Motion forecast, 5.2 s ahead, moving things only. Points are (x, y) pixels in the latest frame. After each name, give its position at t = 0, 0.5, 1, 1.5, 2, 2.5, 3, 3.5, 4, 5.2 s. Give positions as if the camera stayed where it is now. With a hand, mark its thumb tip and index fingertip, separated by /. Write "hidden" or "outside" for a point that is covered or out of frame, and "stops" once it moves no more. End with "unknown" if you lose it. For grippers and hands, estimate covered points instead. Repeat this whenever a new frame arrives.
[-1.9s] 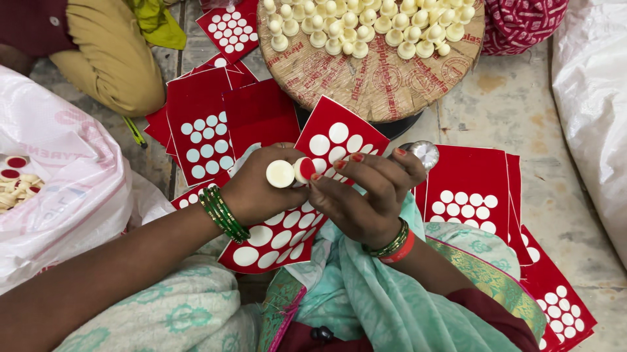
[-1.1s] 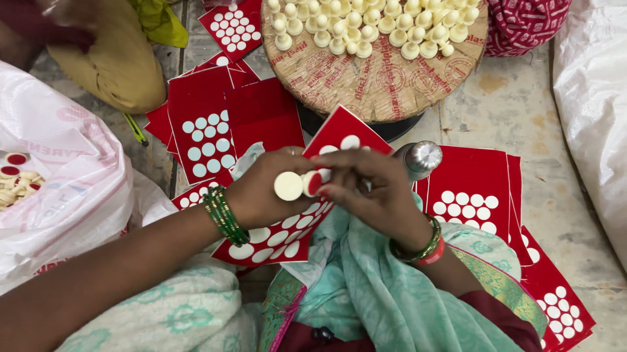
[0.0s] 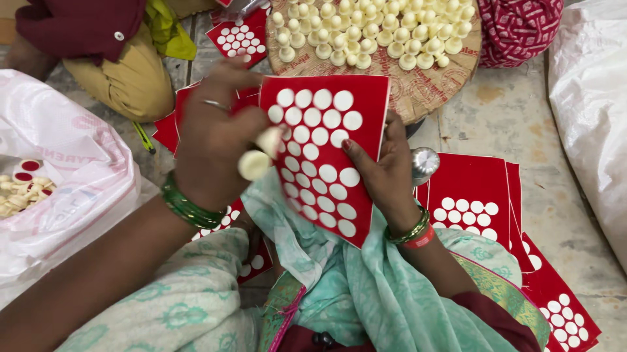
red felt sticker sheet with white circles: (321, 152) (319, 206) (293, 204) (299, 221) (287, 228) (290, 237) (290, 236) (293, 234) (293, 230) (284, 210)
cream chess piece: (271, 141) (299, 177) (281, 147) (297, 157) (300, 182) (308, 177) (309, 179) (302, 179) (289, 155) hidden
cream chess piece: (254, 164) (275, 180) (259, 155) (274, 171) (273, 190) (291, 183) (295, 187) (288, 184) (272, 161) hidden
left hand: (280, 136)/(262, 129) (311, 202)/(312, 175) (297, 177)/(287, 163) (308, 176)/(302, 165) (305, 191)/(293, 186) (305, 195)/(305, 183) (306, 196)/(305, 185) (304, 192)/(304, 180) (297, 179)/(295, 170) unknown
right hand: (345, 142)/(366, 111) (335, 158)/(337, 135) (321, 172)/(336, 140) (318, 183)/(310, 159) (327, 181)/(321, 177) (311, 198)/(319, 196) (301, 201)/(303, 194) (302, 204)/(286, 188) (285, 223)/(284, 179) (314, 165)/(313, 157)

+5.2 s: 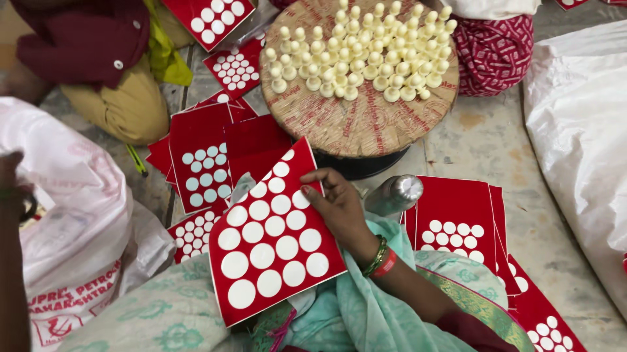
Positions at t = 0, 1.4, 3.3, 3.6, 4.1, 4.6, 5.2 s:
red felt sticker sheet with white circles: (274, 235) (267, 211) (246, 212) (241, 206) (275, 215) (281, 208) (283, 219)
right hand: (304, 190)/(303, 181) (295, 189)/(294, 181) (315, 186)/(314, 178) (312, 186)/(311, 179) (300, 185)/(298, 179) (315, 183)/(315, 170) (315, 179)/(317, 153)

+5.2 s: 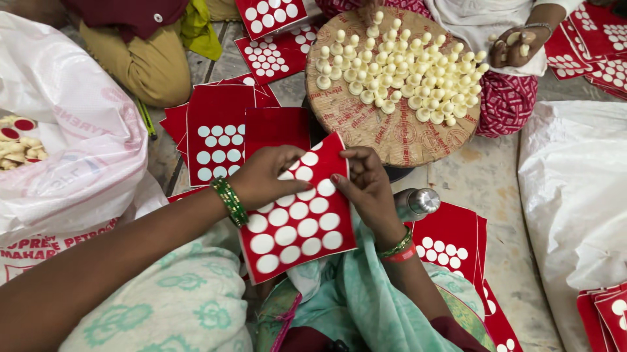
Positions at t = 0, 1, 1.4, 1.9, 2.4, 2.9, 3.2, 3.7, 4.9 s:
red felt sticker sheet with white circles: (297, 210) (282, 205) (291, 211) (298, 201) (311, 203) (310, 208) (309, 206) (301, 208) (291, 255)
cream chess piece: hidden (293, 154) (257, 162) (271, 158) (291, 154) (300, 162) (286, 172) (287, 177) (289, 195)
cream chess piece: hidden hidden (364, 137) (364, 105) (303, 148) (312, 152) (291, 153) (292, 157) (294, 174)
left hand: (309, 188)/(313, 162) (278, 178)/(284, 184) (277, 167)/(288, 174) (290, 162)/(298, 167) (305, 160)/(314, 160) (320, 171)/(317, 162) (312, 180)/(302, 168) (311, 182)/(303, 167) (309, 196)/(299, 187)
right hand: (336, 178)/(343, 154) (304, 172)/(309, 162) (348, 122)/(355, 120) (366, 106)/(378, 105) (308, 185)/(314, 166) (346, 176)/(354, 159) (347, 179)/(359, 161) (334, 184)/(355, 161) (314, 203)/(311, 188)

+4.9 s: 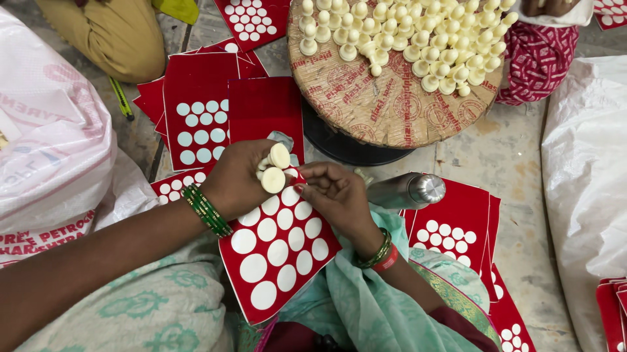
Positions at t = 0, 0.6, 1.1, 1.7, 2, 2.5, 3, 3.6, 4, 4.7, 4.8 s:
red felt sticker sheet with white circles: (277, 244) (289, 241) (278, 237) (267, 251) (268, 250) (268, 250) (267, 251) (266, 267) (267, 271) (273, 262) (271, 259)
cream chess piece: (273, 180) (294, 183) (270, 187) (262, 194) (259, 194) (258, 193) (257, 193) (258, 203) (246, 190) (246, 182) (240, 177)
cream chess piece: (278, 156) (302, 163) (278, 165) (278, 175) (277, 175) (275, 175) (275, 176) (277, 196) (269, 182) (268, 177) (262, 170)
left hand: (295, 181)/(285, 171) (303, 184)/(305, 167) (289, 188)/(290, 167) (283, 195)/(289, 178) (283, 196)/(288, 176) (279, 197)/(285, 172) (279, 195)/(283, 176) (278, 209)/(281, 196) (276, 207)/(277, 196) (277, 198)/(282, 188) (273, 194)/(279, 183)
right hand: (304, 188)/(300, 171) (330, 177)/(322, 176) (320, 176)/(326, 168) (276, 191)/(282, 190) (280, 189)/(282, 182) (287, 185)/(292, 184) (280, 196)/(274, 184) (274, 183)/(275, 183) (266, 203)/(260, 168) (271, 189)/(265, 159) (274, 199)/(269, 157)

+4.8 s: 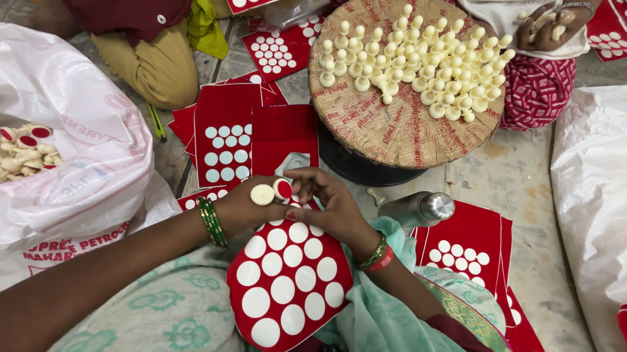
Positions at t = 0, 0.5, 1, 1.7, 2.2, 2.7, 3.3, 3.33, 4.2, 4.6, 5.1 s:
red felt sticker sheet with white circles: (288, 274) (289, 257) (286, 276) (287, 282) (286, 280) (287, 258) (283, 283) (280, 284) (281, 288) (282, 286) (288, 251)
cream chess piece: (262, 195) (251, 185) (273, 202) (276, 208) (275, 205) (265, 193) (274, 204) (275, 205) (277, 208) (278, 207) (261, 178)
cream chess piece: (282, 189) (269, 177) (286, 196) (288, 202) (288, 201) (277, 187) (285, 201) (285, 202) (288, 206) (289, 206) (268, 175)
left hand: (292, 211)/(297, 201) (287, 198)/(284, 193) (296, 215)/(300, 203) (300, 219)/(301, 211) (299, 219)/(303, 209) (295, 204)/(296, 190) (296, 219)/(297, 209) (296, 219)/(298, 209) (297, 224)/(298, 214) (300, 223)/(302, 210) (288, 194)/(290, 184)
right hand: (293, 216)/(289, 176) (310, 188)/(315, 162) (297, 210)/(296, 200) (300, 217)/(300, 208) (310, 203)/(311, 194) (314, 187)/(323, 162) (299, 217)/(299, 205) (299, 217)/(299, 205) (299, 222)/(299, 211) (305, 218)/(304, 200) (303, 198)/(317, 154)

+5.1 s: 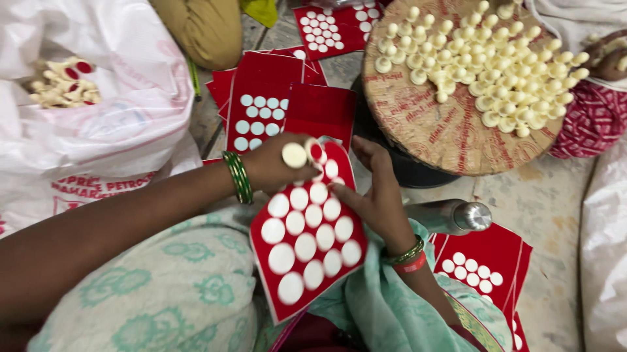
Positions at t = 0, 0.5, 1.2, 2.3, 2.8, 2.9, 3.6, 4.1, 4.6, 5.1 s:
red felt sticker sheet with white circles: (308, 233) (311, 206) (337, 203) (323, 221) (322, 215) (323, 208) (324, 189) (318, 165) (347, 144) (369, 133)
cream chess piece: (294, 155) (136, 50) (337, 142) (326, 171) (309, 142) (296, 125) (290, 120) (284, 120) (294, 118) (320, 123)
cream chess piece: (315, 152) (215, 115) (79, 65) hidden hidden hidden hidden hidden hidden hidden
left hand: (318, 177)/(320, 167) (152, 35)/(174, 54) (354, 143)/(358, 134) (354, 177)/(357, 156) (341, 159)/(343, 162) (328, 136)/(316, 140) (323, 116)/(309, 108) (309, 113)/(298, 107) (319, 104)/(312, 98) (340, 110)/(340, 98)
right hand: (333, 184)/(356, 142) (350, 171)/(351, 155) (384, 169)/(379, 165) (386, 170)/(383, 169) (392, 180)/(386, 172) (387, 175)/(380, 170) (388, 177)/(378, 152) (354, 187)/(357, 167) (390, 172)/(398, 165) (419, 148)/(432, 143)

